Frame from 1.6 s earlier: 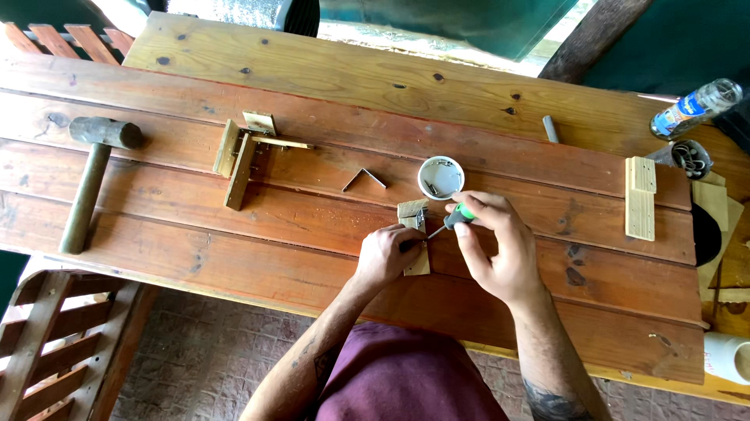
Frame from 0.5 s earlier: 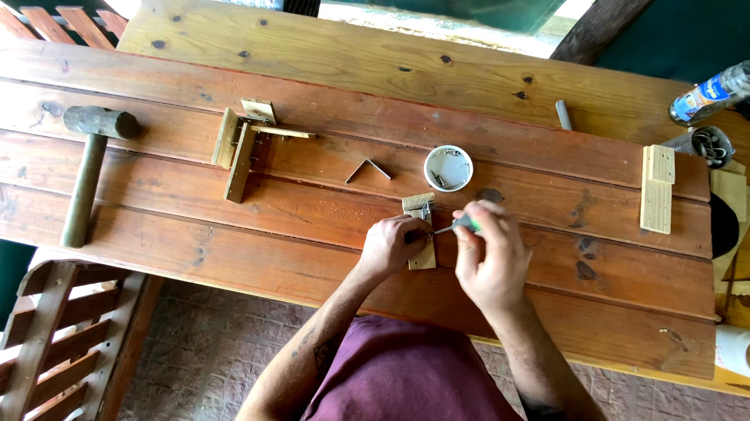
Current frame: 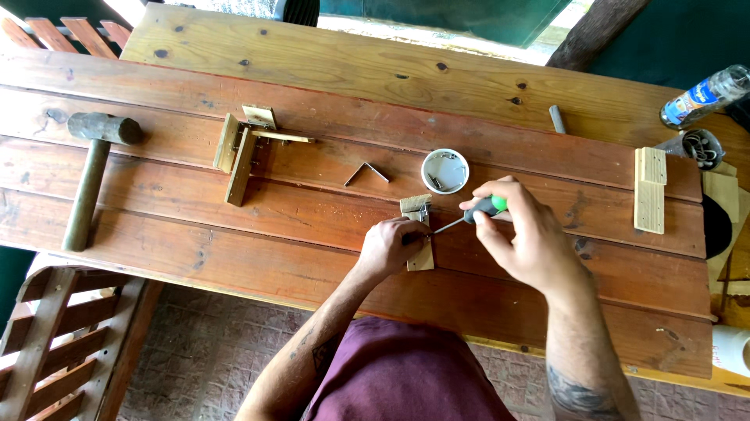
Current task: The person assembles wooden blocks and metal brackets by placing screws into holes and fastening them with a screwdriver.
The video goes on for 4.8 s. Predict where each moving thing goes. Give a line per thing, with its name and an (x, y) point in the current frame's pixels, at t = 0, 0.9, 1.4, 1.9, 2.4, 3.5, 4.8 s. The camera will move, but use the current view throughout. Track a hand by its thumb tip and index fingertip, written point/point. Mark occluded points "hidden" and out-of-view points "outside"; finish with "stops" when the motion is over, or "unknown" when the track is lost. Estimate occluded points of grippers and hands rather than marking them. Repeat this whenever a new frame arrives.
screwdriver with black and green handle: (470, 215) (468, 218) (471, 209) (463, 216) (466, 219) (552, 232) (549, 231)
wooden corner assembly joined by a bracket: (418, 230) (418, 233) (418, 231) (419, 232) (418, 235) (392, 230) (286, 166)
left hand: (422, 242)/(427, 233) (422, 243)/(426, 236) (419, 244)/(424, 234) (418, 242)/(428, 236) (420, 243)/(429, 238) (393, 253)/(388, 250) (278, 185)/(272, 166)
right hand: (474, 217)/(474, 187) (464, 224)/(481, 206) (479, 210)/(487, 181) (470, 231)/(473, 212) (469, 237)/(481, 219) (557, 244)/(574, 246) (553, 245)/(564, 244)

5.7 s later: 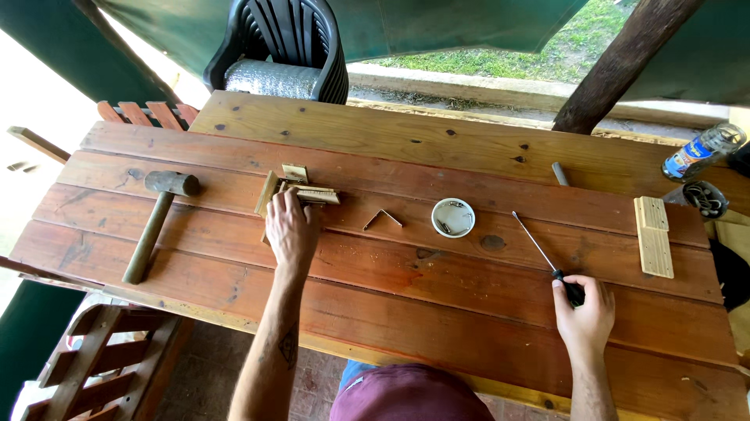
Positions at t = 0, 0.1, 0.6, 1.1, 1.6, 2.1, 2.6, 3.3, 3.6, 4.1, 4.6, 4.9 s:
metal L-shaped bracket: (382, 215) (382, 215) (382, 215) (382, 243) (387, 242) (377, 236) (378, 236) (398, 256) (421, 263) (428, 264) stops
short wooden block with holes: (654, 214) (654, 214) (654, 214) (654, 214) (607, 210) (513, 248) (515, 245) (420, 273) stops
long wooden block with holes: (654, 241) (654, 241) (654, 241) (654, 239) (603, 235) (515, 269) stops
left hand: (304, 209)/(296, 192) (322, 209)/(315, 195) (381, 227)/(373, 224) (381, 234)/(379, 234) (386, 231)/(382, 229) (377, 229)/(376, 230) (375, 228)/(372, 226) (401, 249)/(395, 245) (423, 257)/(421, 253) stops
right hand: (559, 283)/(568, 281) (558, 283)/(567, 283) (553, 284)/(561, 281) (639, 248)/(656, 247) (593, 248)/(610, 243) (505, 293)/(517, 286) (505, 257)/(521, 254) (422, 293)/(428, 281) (429, 291)/(431, 281) (428, 292)/(431, 288) stops

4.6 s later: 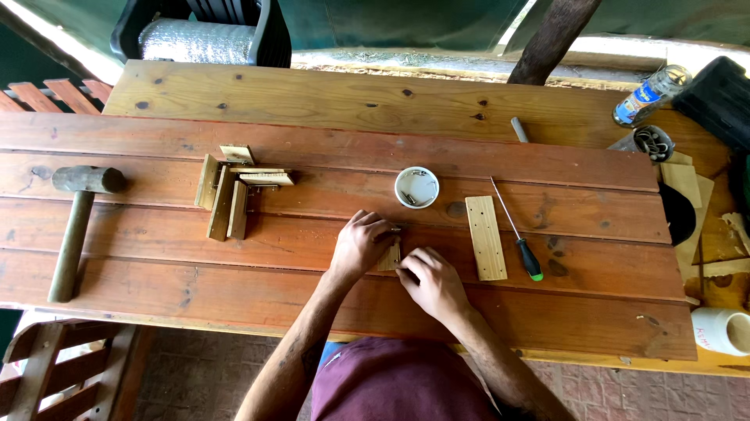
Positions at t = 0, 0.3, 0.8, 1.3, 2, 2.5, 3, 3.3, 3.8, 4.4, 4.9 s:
metal L-shaped bracket: (396, 241) (396, 239) (394, 238) (395, 237) (394, 239) (395, 238) (392, 252) (397, 268) (391, 270) (392, 271) (408, 246)
long wooden block with holes: (486, 237) (486, 237) (486, 237) (486, 237) (486, 237) (483, 232) (443, 251) (420, 261) (418, 259) (415, 259) (467, 239)
left hand: (394, 239)/(391, 231) (391, 238)/(388, 230) (387, 237)/(385, 232) (386, 238)/(383, 233) (387, 247)/(385, 242) (388, 255)/(384, 247) (373, 259)/(379, 253) (376, 259)/(385, 260) (368, 259)/(373, 261) (371, 259)/(374, 262) (384, 257)/(387, 256)
right hand: (398, 270)/(401, 268) (399, 271)/(403, 269) (399, 264)/(402, 261) (398, 264)/(403, 260) (389, 277)/(390, 272) (470, 250)/(481, 237) (459, 281)/(456, 263) (433, 279)/(425, 268) (427, 281)/(410, 275) (426, 280)/(410, 277) (471, 263)/(466, 253)

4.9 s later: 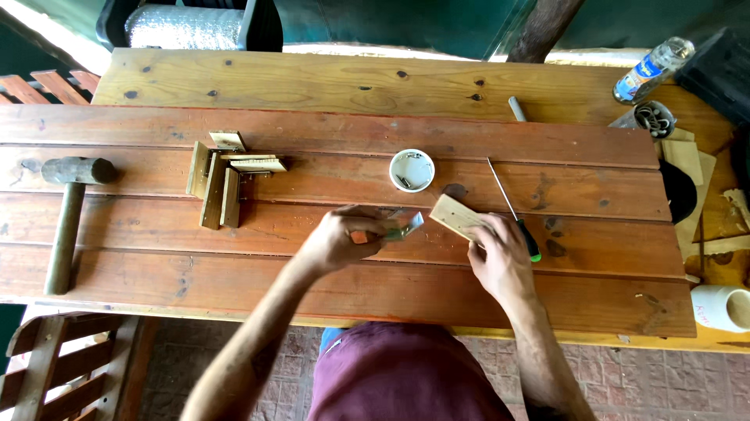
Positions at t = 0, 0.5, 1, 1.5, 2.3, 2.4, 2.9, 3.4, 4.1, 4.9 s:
metal L-shaped bracket: (404, 229) (410, 236) (408, 238) (405, 237) (404, 237) (404, 237) (408, 235) (404, 235) (393, 239) (402, 234)
short wooden block with holes: (377, 233) (399, 232) (397, 233) (396, 232) (396, 233) (394, 234) (397, 232) (395, 230) hidden hidden
left hand: (380, 241)/(383, 240) (396, 249)/(396, 238) (394, 249)/(391, 236) (392, 249)/(390, 237) (392, 250)/(388, 234) (392, 251)/(387, 231) (390, 252)/(387, 225) (391, 250)/(383, 230) stops
right hand: (468, 244)/(463, 234) (419, 242)/(418, 216) (417, 242)/(416, 228) (413, 242)/(412, 228) (418, 243)/(414, 225) (427, 234)/(421, 217) (427, 165)/(429, 165) (382, 200)/(382, 201) (392, 232)/(396, 228) (397, 233)/(397, 230)

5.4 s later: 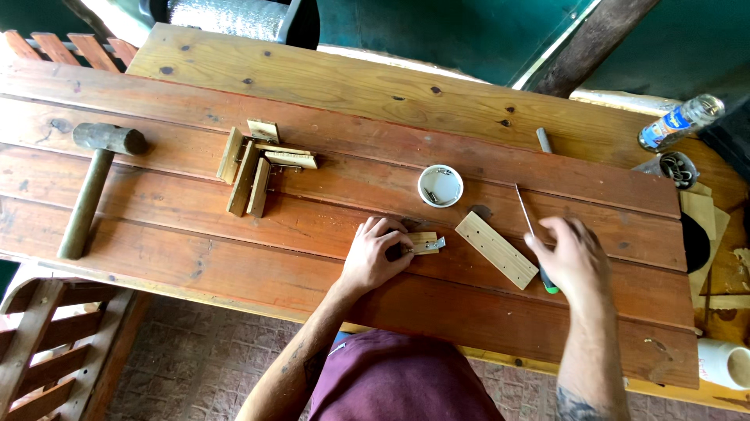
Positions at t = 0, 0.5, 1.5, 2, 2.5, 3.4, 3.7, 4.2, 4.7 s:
screwdriver with black and green handle: (536, 244) (579, 232) (432, 247) (419, 244) (419, 248) (418, 245) (419, 245) stops
right hand: (524, 239)/(537, 225) (579, 240)/(599, 222) (432, 252)/(441, 229) (421, 247)/(419, 228) (423, 253)/(417, 234) (425, 257)/(418, 239) (425, 257)/(418, 239) (427, 255)/(421, 235) (431, 250)/(426, 229)

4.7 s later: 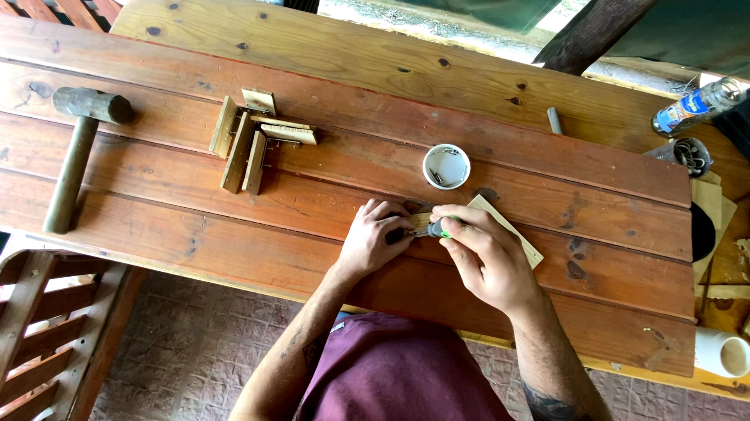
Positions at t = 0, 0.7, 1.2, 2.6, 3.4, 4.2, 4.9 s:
screwdriver with black and green handle: (432, 229) (430, 230) (434, 234) (429, 244) (427, 242) (436, 234) (532, 207)
metal L-shaped bracket: (420, 232) (418, 232) (421, 231) (434, 227) (435, 227) (431, 230) (431, 232)
right hand: (440, 238)/(436, 216) (437, 240)/(435, 218) (433, 250)/(436, 231) (431, 260)/(438, 247) (436, 253)/(431, 246) (437, 243)/(449, 232) (566, 220)/(601, 225)

